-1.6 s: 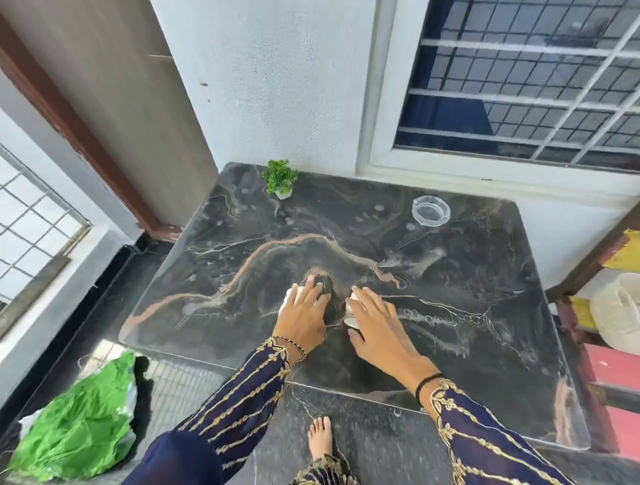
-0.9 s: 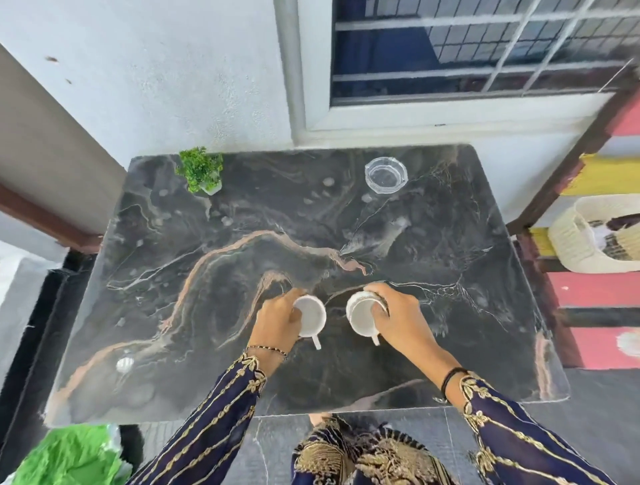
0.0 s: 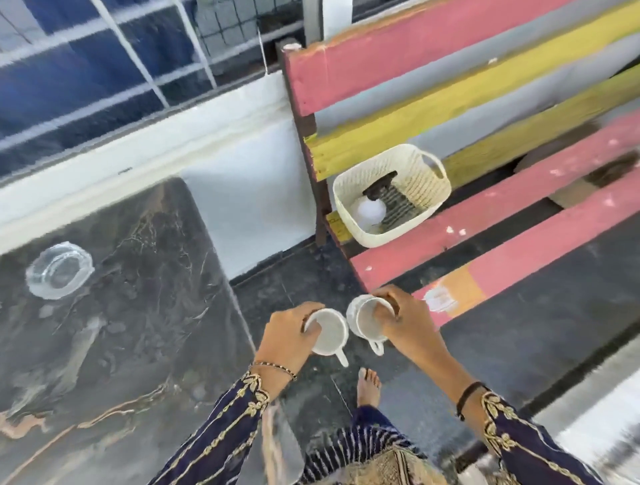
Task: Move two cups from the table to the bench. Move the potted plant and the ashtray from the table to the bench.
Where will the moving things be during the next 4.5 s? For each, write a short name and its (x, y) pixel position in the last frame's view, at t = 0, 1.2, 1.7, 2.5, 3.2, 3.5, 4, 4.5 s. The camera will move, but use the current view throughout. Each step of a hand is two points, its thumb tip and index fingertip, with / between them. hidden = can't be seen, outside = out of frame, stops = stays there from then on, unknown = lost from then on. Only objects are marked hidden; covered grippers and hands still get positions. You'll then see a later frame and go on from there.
white cup: (326, 332) (409, 315) stops
white cup: (370, 317) (443, 300) stops
small green potted plant: outside outside outside outside outside outside outside (43, 331)
clear glass ashtray: (59, 270) (59, 270) (59, 270) (59, 270) (59, 270) (55, 273) (71, 274) (174, 282)
left hand: (312, 324)/(325, 307) (406, 311)/(397, 299) (355, 283)/(344, 268) outside outside outside outside (38, 338)/(39, 318)
right hand: (378, 311)/(369, 300) (451, 299)/(455, 289) (370, 273)/(371, 261) outside outside (31, 277)/(47, 259) (77, 273)/(76, 292) (178, 285)/(180, 293)

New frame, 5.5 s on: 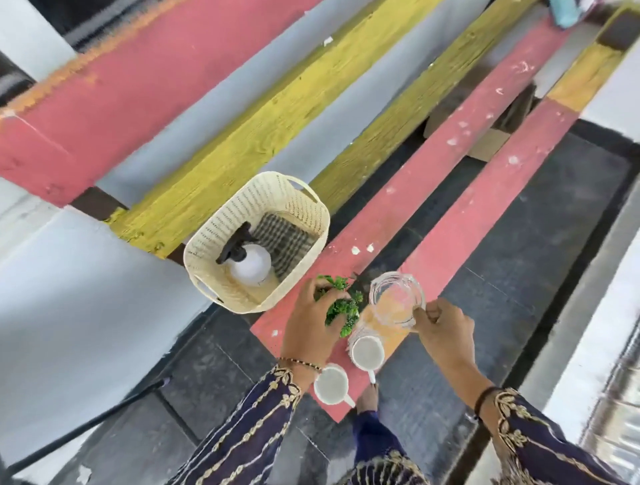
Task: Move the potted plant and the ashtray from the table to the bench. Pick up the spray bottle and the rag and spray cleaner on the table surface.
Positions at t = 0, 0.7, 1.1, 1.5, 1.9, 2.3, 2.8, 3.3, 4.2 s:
small green potted plant: (338, 304) (365, 255) (370, 222) (372, 220) (371, 222) (366, 225) stops
clear glass ashtray: (396, 299) (425, 276) (425, 272) (422, 268) (424, 271) (424, 271) (424, 271) (424, 271) hidden
white spray bottle with black trigger: (247, 261) (247, 261) (247, 261) (247, 261) (247, 261) (247, 261) (244, 261) (279, 221) (234, 245)
checkered rag: (284, 243) (284, 243) (284, 243) (284, 243) (284, 243) (284, 243) (284, 243) (284, 243) (206, 292)
left hand: (343, 315)/(347, 298) (366, 266)/(371, 251) (372, 235)/(377, 223) (375, 232)/(383, 216) (369, 239)/(380, 219) (292, 262)/(294, 251) (217, 297)/(228, 294) (250, 263)/(247, 263) (173, 272)/(185, 285)
right hand: (420, 310)/(425, 327) (439, 280)/(446, 290) (430, 252)/(436, 247) (410, 244)/(413, 242) (383, 246)/(385, 243) (300, 248)/(297, 242) (233, 254)/(251, 253) (241, 181)/(258, 185) (172, 197)/(192, 220)

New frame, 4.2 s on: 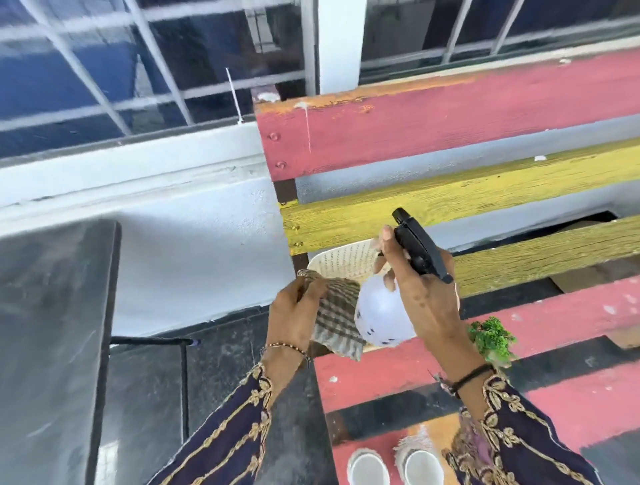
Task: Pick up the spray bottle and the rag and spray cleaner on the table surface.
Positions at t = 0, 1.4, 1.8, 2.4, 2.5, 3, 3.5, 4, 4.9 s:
white spray bottle with black trigger: (394, 294) outside outside hidden hidden outside outside outside hidden
checkered rag: (334, 314) hidden hidden hidden hidden hidden outside outside hidden
right hand: (388, 230)/(379, 253) outside outside unknown

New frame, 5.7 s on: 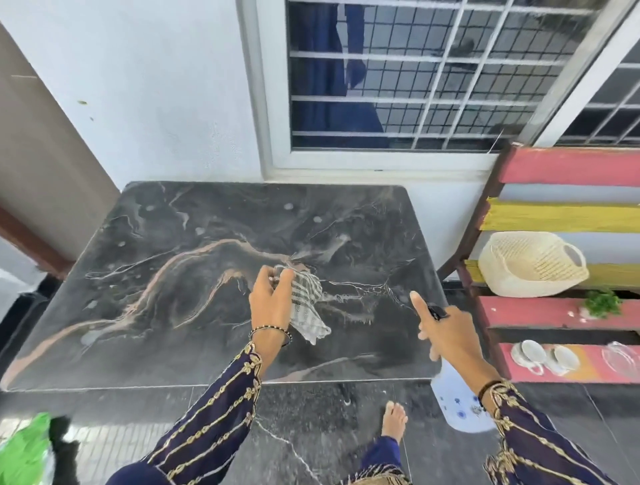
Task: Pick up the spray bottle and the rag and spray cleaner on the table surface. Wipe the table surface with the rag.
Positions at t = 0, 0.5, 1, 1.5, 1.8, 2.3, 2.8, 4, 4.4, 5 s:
white spray bottle with black trigger: (457, 383) (440, 249) (500, 234) (530, 235) (515, 256) (519, 258) (529, 249) hidden hidden hidden
checkered rag: (304, 303) (382, 241) (456, 226) (487, 240) (479, 248) (484, 250) (489, 249) (235, 310) (113, 313) (127, 312)
left hand: (288, 271)/(286, 283) (366, 220)/(367, 228) (444, 209)/(443, 214) (483, 223)/(480, 226) (475, 233)/(472, 236) (478, 234)/(475, 238) (484, 228)/(478, 235) (189, 307)/(211, 309) (79, 347)/(103, 345) (41, 347)/(58, 348)
right hand: (411, 293)/(423, 335) (406, 196)/(415, 227) (481, 192)/(486, 219) (521, 216)/(532, 223) (503, 248)/(526, 248) (503, 263)/(527, 257) (509, 254)/(526, 248) (240, 278)/(239, 291) (110, 325)/(121, 320) (95, 330)/(112, 300)

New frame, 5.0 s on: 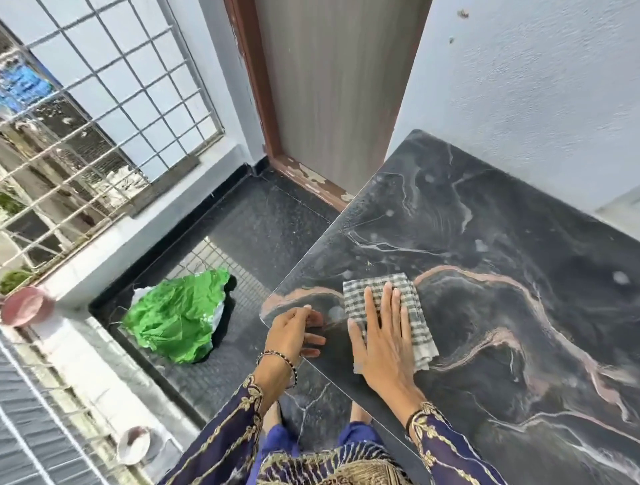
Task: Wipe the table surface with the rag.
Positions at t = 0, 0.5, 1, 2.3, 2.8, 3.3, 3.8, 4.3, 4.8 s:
checkered rag: (389, 319) (325, 291) (345, 329) (403, 181) (426, 154) (469, 175) (420, 229) (360, 352) (430, 331)
left hand: (307, 307)/(321, 319) (239, 266)/(254, 277) (242, 266)/(254, 278) (383, 238)/(379, 189) (380, 245)/(383, 195) (380, 227)/(382, 193) (378, 247)/(372, 209) (324, 312)/(332, 291) (407, 327)/(394, 282)
right hand: (354, 320)/(375, 288) (290, 296)/(298, 267) (318, 338)/(316, 308) (382, 184)/(376, 164) (404, 149)/(403, 132) (442, 170)/(446, 150) (393, 232)/(388, 209) (324, 371)/(314, 342) (397, 344)/(384, 319)

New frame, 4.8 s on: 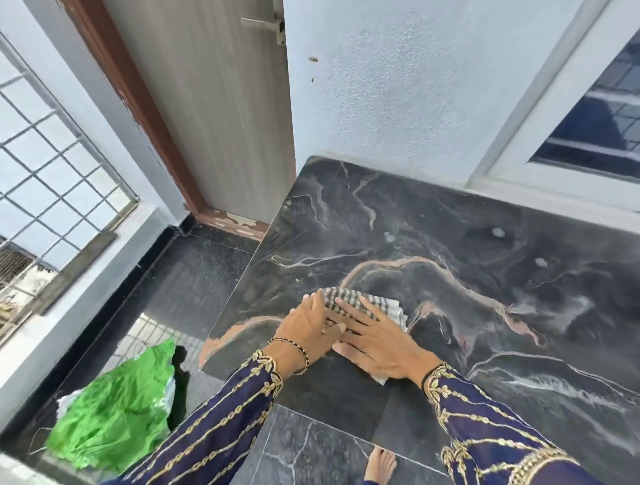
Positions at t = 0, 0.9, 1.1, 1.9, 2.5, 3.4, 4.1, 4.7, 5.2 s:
checkered rag: (365, 322) (383, 188) (411, 193) (403, 297) (444, 438) (450, 245) (474, 213) (501, 254) (481, 380)
left hand: (341, 323)/(321, 287) (353, 281)/(337, 231) (360, 293)/(338, 234) (360, 317)/(349, 293) (369, 398)/(364, 373) (439, 309)/(402, 242) (428, 306)/(400, 244) (435, 306)/(404, 246) (427, 375)/(428, 352)
right hand: (339, 343)/(324, 325) (360, 190)/(355, 174) (390, 194)/(384, 178) (377, 315)/(366, 288) (420, 467)/(395, 429) (431, 253)/(415, 233) (449, 211)/(446, 194) (471, 258)/(470, 233) (451, 402)/(434, 369)

